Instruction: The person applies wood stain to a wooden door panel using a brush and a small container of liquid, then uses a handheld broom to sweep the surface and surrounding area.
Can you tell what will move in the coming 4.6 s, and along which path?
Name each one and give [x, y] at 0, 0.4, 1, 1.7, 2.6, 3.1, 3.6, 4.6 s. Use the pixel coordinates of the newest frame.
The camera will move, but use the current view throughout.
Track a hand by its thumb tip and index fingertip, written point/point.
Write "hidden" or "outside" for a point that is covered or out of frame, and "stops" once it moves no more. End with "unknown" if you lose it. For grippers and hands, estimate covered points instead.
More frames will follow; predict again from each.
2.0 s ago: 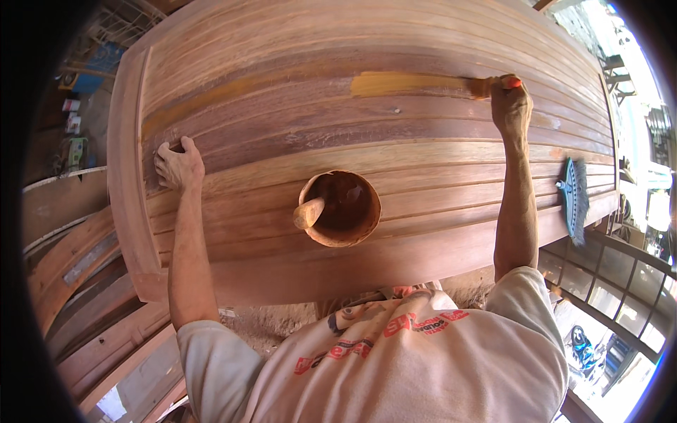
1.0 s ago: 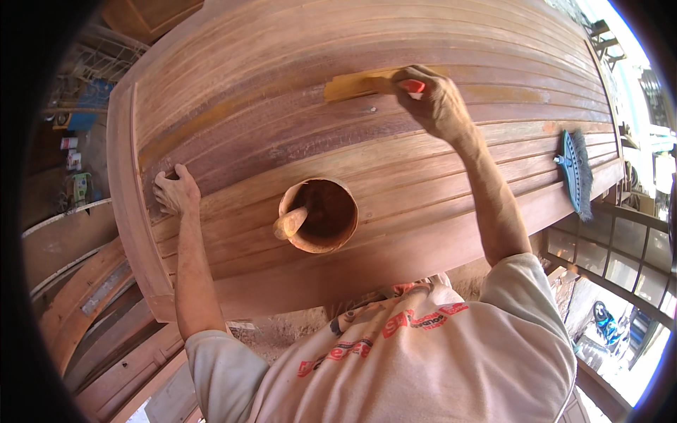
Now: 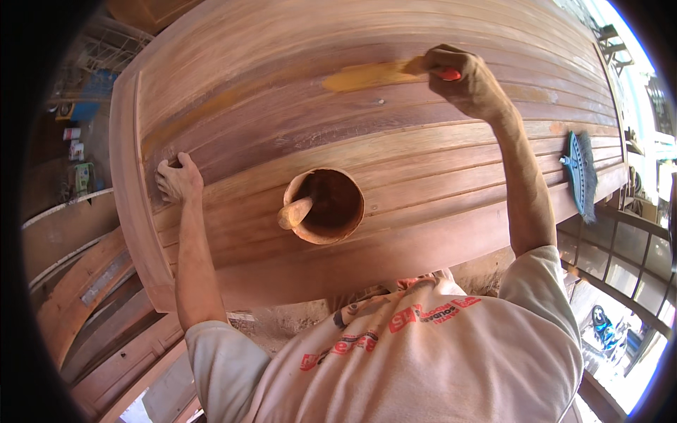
red-tipped paintbrush: [425, 68] [397, 72] [443, 68] [399, 64] [509, 77] [515, 70] [451, 73] [471, 63]
right hand: [438, 77]/[432, 73] [408, 84]/[399, 77] [456, 77]/[452, 71] [403, 75]/[398, 68] [513, 74]/[513, 73] [517, 66]/[514, 68] [464, 62]/[460, 68] [475, 61]/[474, 59]

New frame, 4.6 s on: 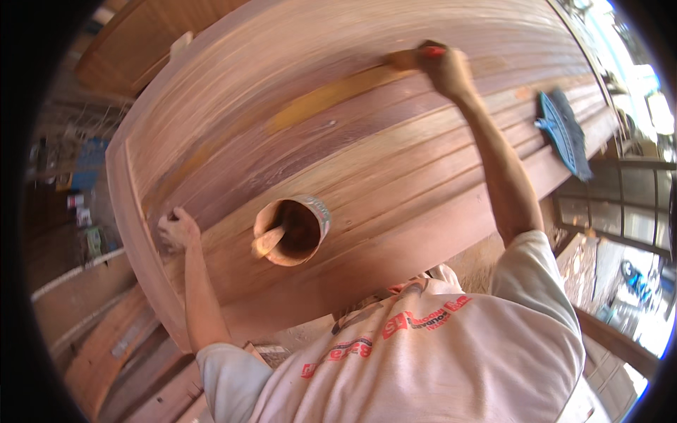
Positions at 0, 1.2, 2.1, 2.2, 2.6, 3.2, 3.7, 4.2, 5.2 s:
red-tipped paintbrush: [410, 58] [222, 121] [264, 88] [230, 119] [267, 93] [435, 187] [462, 191] [452, 204] [444, 248]
green stain can with stirring stick: [291, 231] [291, 231] [291, 231] [291, 231] [291, 231] [282, 217] [304, 234] stops
left hand: [177, 206]/[164, 215] [183, 202]/[167, 212] [187, 197]/[170, 206] [187, 198]/[170, 207] [190, 196]/[171, 204] [317, 239]/[280, 197] [318, 232]/[290, 209] [322, 232]/[297, 208] [329, 225]/[292, 198]
right hand: [413, 55]/[413, 54] [216, 111]/[222, 111] [251, 98]/[262, 92] [228, 122]/[238, 113] [258, 88]/[269, 84] [462, 173]/[454, 177] [482, 180]/[472, 186] [471, 193]/[461, 198] [467, 236]/[457, 239]

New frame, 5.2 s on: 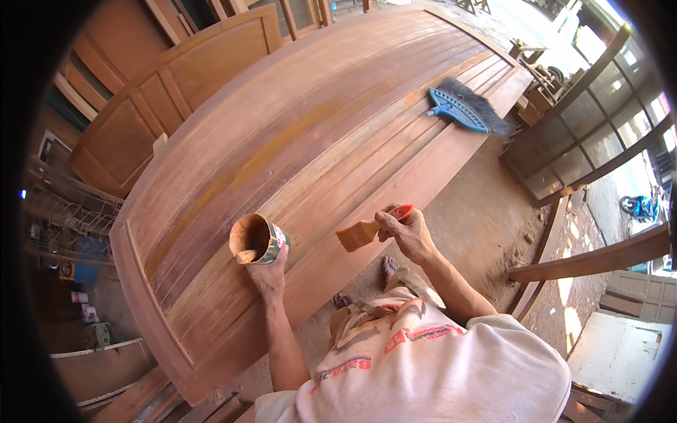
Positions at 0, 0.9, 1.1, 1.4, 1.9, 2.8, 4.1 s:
red-tipped paintbrush: [370, 228] [491, 141] [495, 135] [487, 125] [436, 141] [397, 209] [412, 225]
green stain can with stirring stick: [258, 240] [259, 237] [259, 237] [253, 235] [243, 267] [260, 329] [264, 323]
blue broom head with black bristles: [464, 108] [457, 106] [457, 104] [448, 101] [393, 137] [380, 174] [379, 187]
left hand: [284, 247]/[254, 234] [275, 249]/[255, 242] [280, 246]/[261, 239] [284, 239]/[257, 231] [284, 256]/[245, 252] [301, 311]/[266, 309] [277, 315]/[259, 315]
right hand: [381, 210]/[380, 219] [464, 128]/[463, 124] [464, 123]/[465, 122] [465, 119]/[468, 116] [428, 145]/[427, 137] [394, 219]/[392, 207] [389, 233]/[392, 215]

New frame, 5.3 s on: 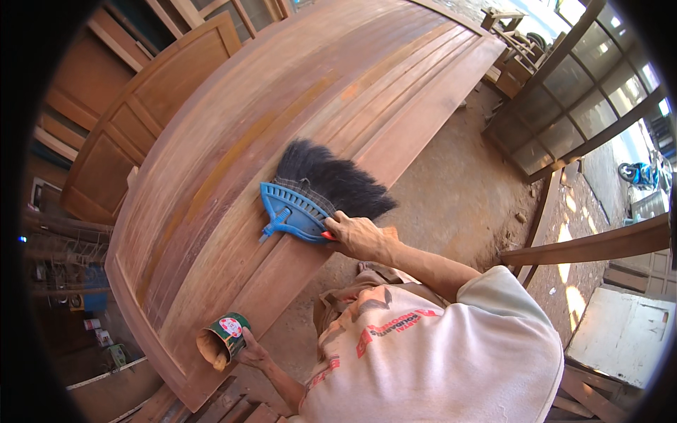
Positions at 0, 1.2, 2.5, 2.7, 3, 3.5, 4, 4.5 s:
red-tipped paintbrush: [358, 235] [338, 228] [194, 314] [184, 325] [175, 356] [166, 381] [199, 392] [184, 387]
green stain can with stirring stick: [223, 338] [227, 336] [248, 417] outside outside outside outside [165, 401]
blue broom head with black bristles: [315, 197] [311, 198] [203, 320] [191, 326] [172, 352] [158, 381] [182, 371] [176, 373]
left hand: [241, 327]/[226, 328] [248, 326]/[232, 324] [258, 406]/[245, 410] [263, 414]/[251, 419] [260, 420]/outside outside [207, 422]/[198, 421] [175, 402]/[166, 396]
right hand: [328, 243]/[331, 227] [325, 244]/[324, 224] [194, 318]/[192, 313] [182, 328]/[179, 324] [178, 360]/[171, 358] [173, 391]/[163, 388] [197, 398]/[192, 392] [179, 384]/[178, 380]

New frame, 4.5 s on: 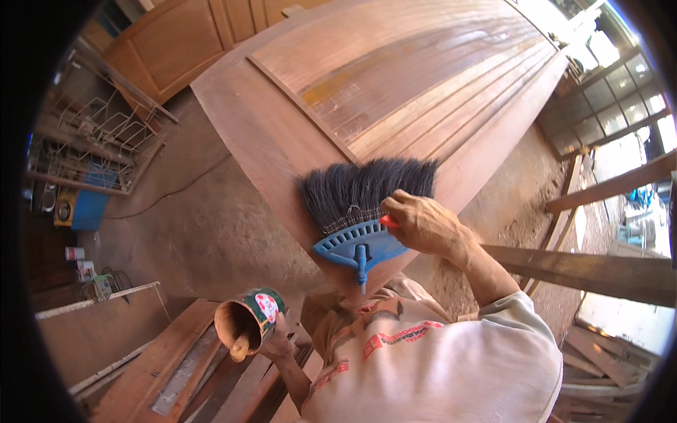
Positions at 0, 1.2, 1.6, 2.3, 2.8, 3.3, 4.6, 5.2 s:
red-tipped paintbrush: [407, 225] [211, 231] [228, 193] [267, 109] [304, 105] [361, 102] [357, 82] [339, 95]
green stain can with stirring stick: [250, 319] [230, 227] [240, 196] [271, 138] [270, 117] [250, 114] stops
left hand: [278, 315]/[254, 307] [236, 235]/[215, 205] [247, 208]/[243, 179] [274, 155]/[272, 112] [267, 122]/[269, 94] [243, 112]/[255, 94] stops
right hand: [390, 226]/[393, 214] [208, 240]/[211, 226] [222, 201]/[230, 188] [263, 111]/[267, 104] [337, 103]/[322, 100] [371, 96]/[374, 100] [351, 83]/[359, 82] [334, 91]/[340, 96]

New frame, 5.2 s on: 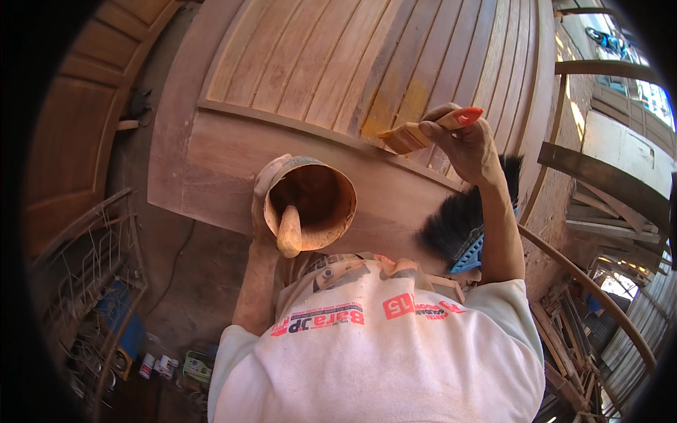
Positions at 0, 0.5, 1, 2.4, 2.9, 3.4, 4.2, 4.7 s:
red-tipped paintbrush: [425, 131] [426, 119] [395, 120] [466, 27] [417, 64] [412, 84] [484, 111] [468, 150]
green stain can with stirring stick: [309, 203] [304, 201] [299, 199] [302, 202] [306, 203] [309, 205] [296, 200] [281, 186]
left hand: [298, 204]/[278, 165] [292, 203]/[277, 164] [289, 203]/[274, 163] [293, 207]/[278, 165] [297, 202]/[280, 162] [301, 205]/[279, 167] [288, 206]/[275, 160] [314, 208]/[302, 173]
right hand: [419, 129]/[421, 126] [420, 116]/[421, 114] [398, 114]/[404, 113] [462, 24]/[467, 24] [414, 62]/[419, 58] [413, 76]/[418, 78] [483, 114]/[481, 101] [472, 142]/[469, 139]

